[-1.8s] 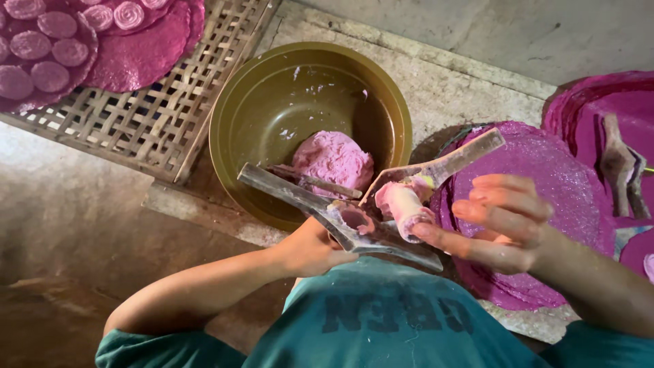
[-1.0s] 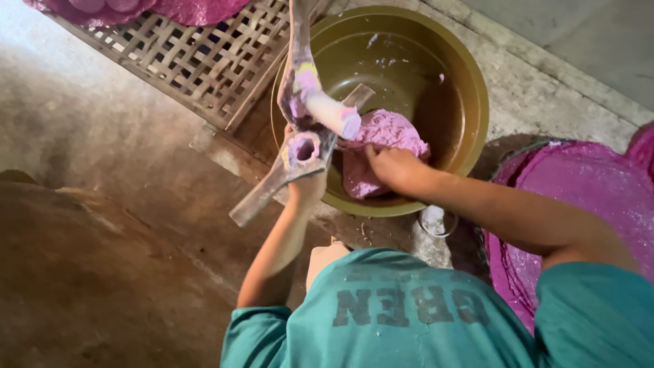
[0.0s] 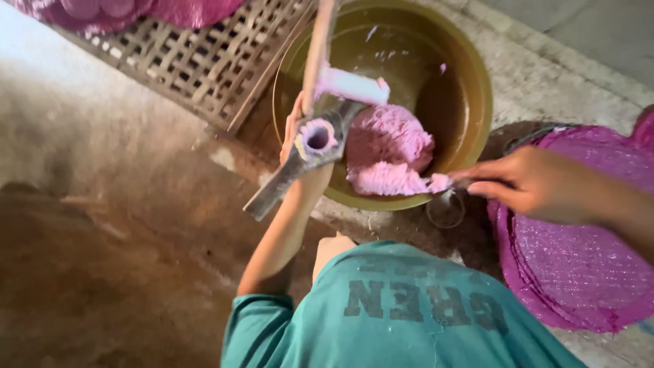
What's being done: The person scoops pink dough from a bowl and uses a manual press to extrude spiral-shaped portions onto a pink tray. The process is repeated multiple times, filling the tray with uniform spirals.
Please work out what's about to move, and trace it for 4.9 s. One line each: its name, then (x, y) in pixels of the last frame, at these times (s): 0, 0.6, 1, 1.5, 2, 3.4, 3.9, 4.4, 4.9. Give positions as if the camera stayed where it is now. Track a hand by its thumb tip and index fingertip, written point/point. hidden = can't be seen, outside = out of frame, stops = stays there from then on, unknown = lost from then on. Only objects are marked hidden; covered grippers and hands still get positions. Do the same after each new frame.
wooden dough press with metal barrel: (321, 118) (356, 146) (360, 140) (342, 131) (376, 143) (311, 56) (503, 205) (533, 309) (590, 270)
dough-covered wooden spatula: (424, 183) (435, 169) (422, 176) (424, 161) (418, 179) (377, 148) (383, 147) stops
left hand: (339, 135)/(316, 100) (378, 162)/(375, 114) (381, 177)/(364, 106) (381, 160)/(375, 119) (387, 165)/(379, 114) (327, 72)/(286, 34) (439, 238)/(466, 208) (518, 327)/(521, 305) (539, 204)/(616, 160)
right hand: (477, 191)/(456, 180) (504, 185)/(489, 169) (469, 193)/(466, 183) (490, 184)/(481, 171) (455, 187)/(454, 179) (408, 161)/(399, 141) (623, 194)/(582, 104) (570, 339)/(605, 302) outside/(565, 293)

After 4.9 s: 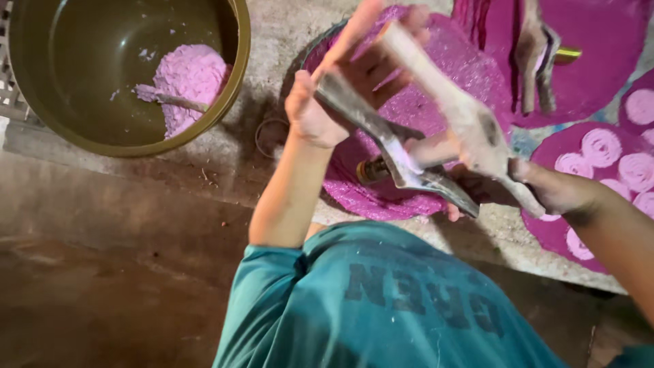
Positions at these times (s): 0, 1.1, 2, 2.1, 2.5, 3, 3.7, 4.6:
wooden dough press with metal barrel: (434, 148) (426, 142) (446, 113) (449, 106) (479, 86) (473, 101) (409, 133) (408, 125)
left hand: (316, 102)/(389, 17) (297, 109)/(359, 29) (364, 120)/(368, 98) (365, 138)/(364, 103) (381, 138)/(391, 108) (243, 70)/(232, 37) (321, 81)/(335, 66) (284, 57)/(319, 44)
right hand: (521, 163)/(454, 175) (509, 167)/(456, 179) (511, 138)/(476, 149) (510, 134)/(468, 139) (529, 129)/(471, 119) (548, 129)/(445, 147) (473, 151)/(453, 161) (491, 149)/(475, 160)

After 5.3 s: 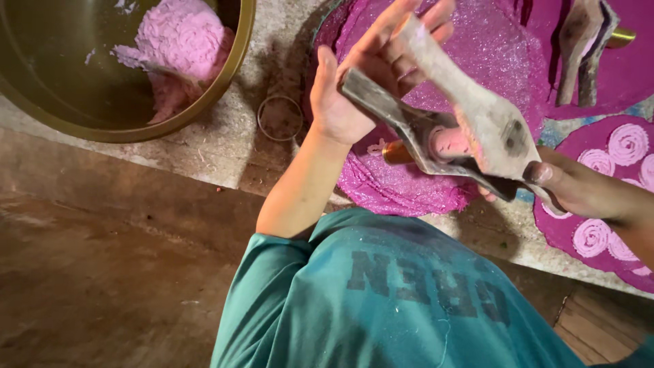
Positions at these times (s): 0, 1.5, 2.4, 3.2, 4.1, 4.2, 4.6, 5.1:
wooden dough press with metal barrel: (462, 135) (464, 123) (521, 131) (427, 127) (409, 126) (430, 131) (409, 104) (460, 99)
left hand: (315, 59)/(407, 10) (429, 117)/(441, 69) (378, 93)/(392, 77) (333, 53)/(357, 48) (289, 49)/(320, 51) (311, 55)/(339, 56) (286, 15)/(324, 23) (346, 12)/(372, 13)
right hand: (541, 171)/(498, 170) (488, 226)/(452, 181) (508, 214)/(501, 162) (487, 152)/(466, 178) (476, 154)/(466, 178) (496, 158)/(478, 182) (471, 133)/(464, 161) (515, 126)/(507, 158)

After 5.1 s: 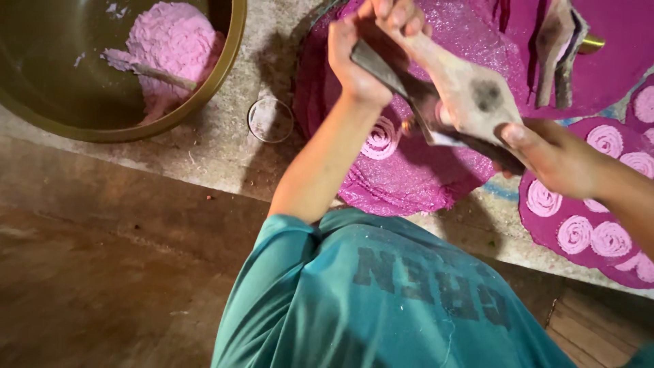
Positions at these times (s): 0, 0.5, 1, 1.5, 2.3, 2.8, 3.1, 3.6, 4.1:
wooden dough press with metal barrel: (455, 104) (390, 144) (484, 140) (508, 162) (548, 169) (562, 174) (567, 172) (562, 148) (507, 129)
left hand: (344, 21)/(369, 22) (284, 63)/(307, 71) (395, 32)/(438, 44) (422, 169)/(432, 151) (411, 127)/(417, 116) (386, 64)/(399, 52) (372, 80)/(387, 67) (203, 30)/(179, 2) (320, 111)/(294, 87)
right hand: (508, 130)/(500, 162) (442, 163)/(443, 202) (545, 173)/(520, 201) (573, 199)/(514, 212) (587, 221)/(507, 193) (597, 234)/(515, 201) (599, 235)/(518, 200) (592, 208)/(516, 178) (551, 178)/(478, 160)

